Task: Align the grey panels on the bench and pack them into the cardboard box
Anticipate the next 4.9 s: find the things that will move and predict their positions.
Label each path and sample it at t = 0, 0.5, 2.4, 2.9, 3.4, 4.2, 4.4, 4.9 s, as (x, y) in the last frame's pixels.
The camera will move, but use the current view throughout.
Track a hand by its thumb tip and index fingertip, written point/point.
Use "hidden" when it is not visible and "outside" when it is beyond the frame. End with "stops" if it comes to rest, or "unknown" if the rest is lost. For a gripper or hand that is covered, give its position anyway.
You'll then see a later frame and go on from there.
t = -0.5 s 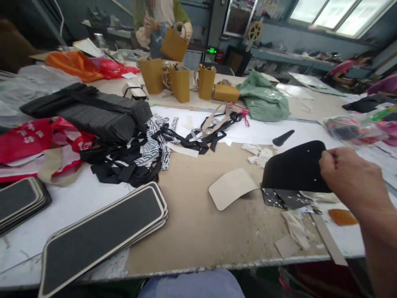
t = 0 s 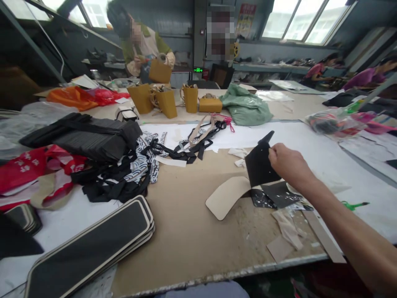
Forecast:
beige panel with black back: (227, 195) (227, 195) (228, 200) (218, 193) (215, 188) stops
beige panel with black back: (261, 163) (256, 182) hidden hidden (211, 230) (202, 222) (202, 219) (214, 231)
dark grey panel: hidden (148, 133) (175, 166) (175, 166) (175, 166) (177, 163) (177, 160) (160, 176)
right hand: (277, 150)/(276, 153) (275, 171)/(275, 174) unknown

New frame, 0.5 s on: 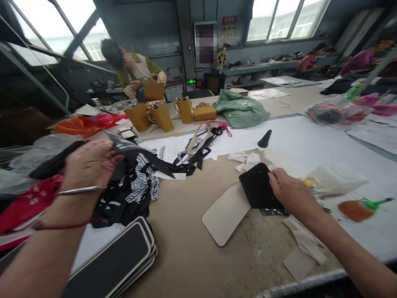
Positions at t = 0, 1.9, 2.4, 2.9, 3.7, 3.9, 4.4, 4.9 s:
beige panel with black back: (226, 214) (233, 211) (220, 204) (217, 198) stops
beige panel with black back: (259, 187) hidden hidden (218, 247) (209, 237) (208, 234) (221, 247) (221, 247)
dark grey panel: (138, 155) (173, 181) (173, 181) (173, 181) (175, 178) (173, 175) (145, 202) (176, 257)
left hand: (117, 145)/(113, 144) (231, 230)/(223, 208) (215, 225)/(210, 206) unknown

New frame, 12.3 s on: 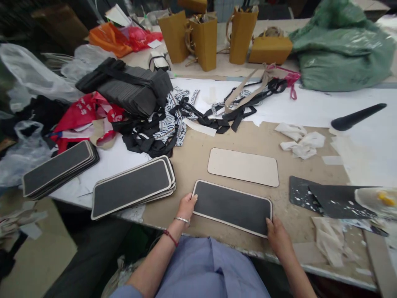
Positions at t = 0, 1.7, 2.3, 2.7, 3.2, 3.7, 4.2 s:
beige panel with black back: (232, 209) (221, 195) (133, 180) (133, 178) (135, 180) (133, 179) (134, 182)
dark grey panel: (232, 209) (227, 193) (146, 177) (142, 177) (143, 179) (140, 177) (140, 181)
left hand: (199, 194)/(198, 199) (167, 192)/(170, 195) (59, 202)/(74, 195) (64, 197)/(75, 193) stops
right hand: (266, 219)/(265, 222) (246, 198)/(246, 197) (152, 177)/(162, 177) (152, 173)/(155, 168) (153, 173)/(157, 168) (147, 174)/(151, 168) (152, 176)/(158, 176)

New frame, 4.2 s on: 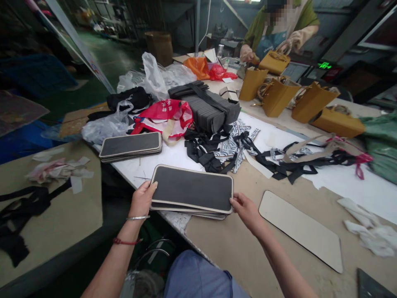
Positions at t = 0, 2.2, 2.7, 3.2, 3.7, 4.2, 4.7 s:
dark grey panel: hidden hidden hidden (373, 274) (312, 230) (305, 228) (304, 228)

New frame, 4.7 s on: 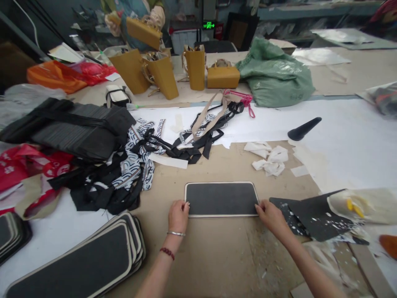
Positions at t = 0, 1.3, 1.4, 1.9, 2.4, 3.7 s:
left hand: (186, 204)/(187, 209) (186, 205)/(186, 209) (184, 205)/(184, 208) (209, 201)/(205, 185) (211, 201)/(205, 185) unknown
right hand: (257, 205)/(261, 211) (257, 205)/(259, 210) (256, 205)/(259, 210) (257, 205)/(259, 210) (254, 203)/(259, 203) (256, 194)/(254, 198)

